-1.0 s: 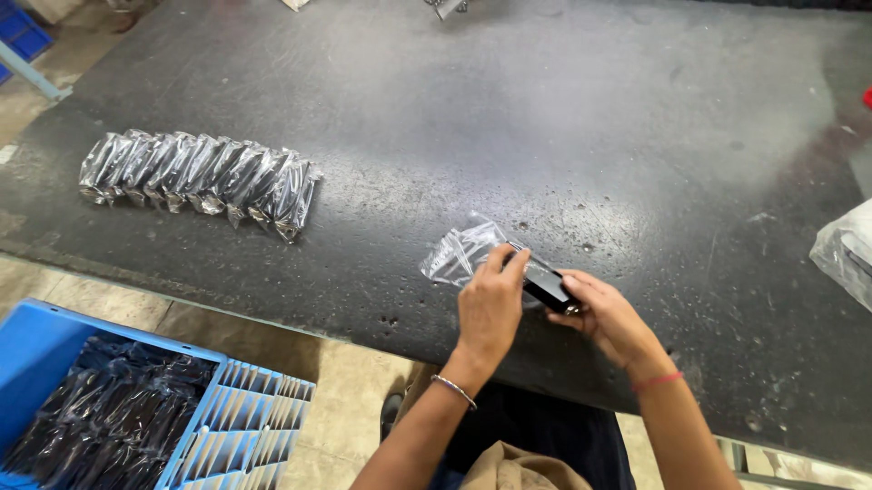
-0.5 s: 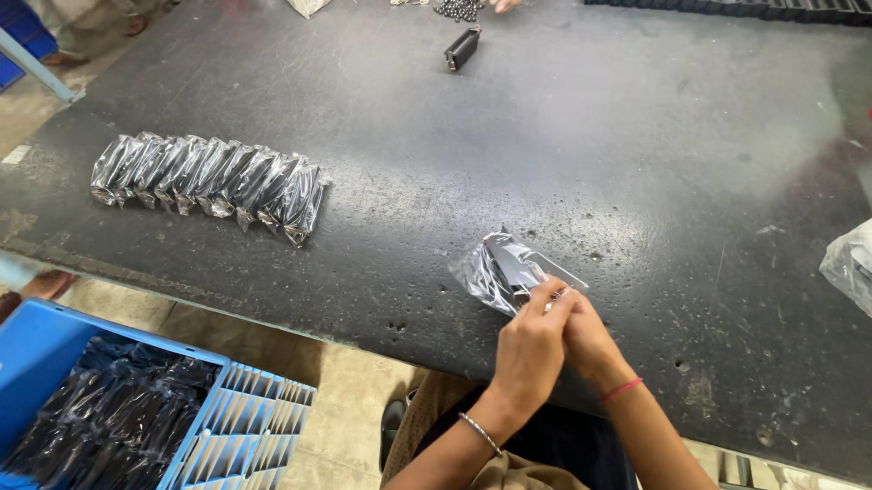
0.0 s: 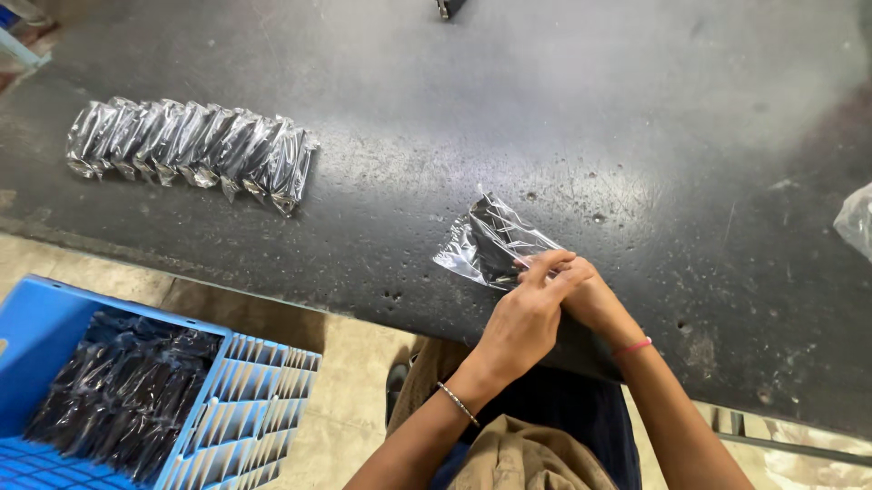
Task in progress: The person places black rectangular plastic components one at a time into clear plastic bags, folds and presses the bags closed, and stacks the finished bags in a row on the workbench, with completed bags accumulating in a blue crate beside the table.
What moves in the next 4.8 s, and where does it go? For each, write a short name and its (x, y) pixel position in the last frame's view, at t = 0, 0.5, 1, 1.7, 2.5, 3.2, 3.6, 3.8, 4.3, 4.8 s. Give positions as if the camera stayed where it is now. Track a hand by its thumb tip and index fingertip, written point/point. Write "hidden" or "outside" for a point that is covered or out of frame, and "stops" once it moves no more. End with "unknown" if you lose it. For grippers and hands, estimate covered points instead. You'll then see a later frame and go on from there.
black rectangular plastic component: (505, 245) (501, 246) (545, 253) (542, 243) (573, 182) (555, 203) (565, 205) (560, 208) (563, 205) (558, 183)
clear plastic bag: (496, 245) (504, 243) (548, 246) (548, 244) (583, 177) (555, 203) (569, 205) (564, 204) (567, 202) (562, 181)
left hand: (554, 302)/(581, 268) (577, 280)/(596, 246) (535, 231)/(520, 213) (558, 178)/(550, 184) (548, 155)/(517, 106) (562, 161)/(550, 156) (572, 178)/(581, 156) (573, 181)/(572, 154) (580, 183)/(573, 159) (568, 173)/(565, 153)
right hand: (539, 279)/(529, 269) (546, 288)/(533, 269) (584, 222)/(574, 222) (629, 158)/(617, 162) (600, 178)/(595, 168) (575, 202)/(571, 191) (582, 199)/(577, 187) (577, 201)/(574, 190) (577, 203)/(580, 172) (599, 177)/(591, 172)

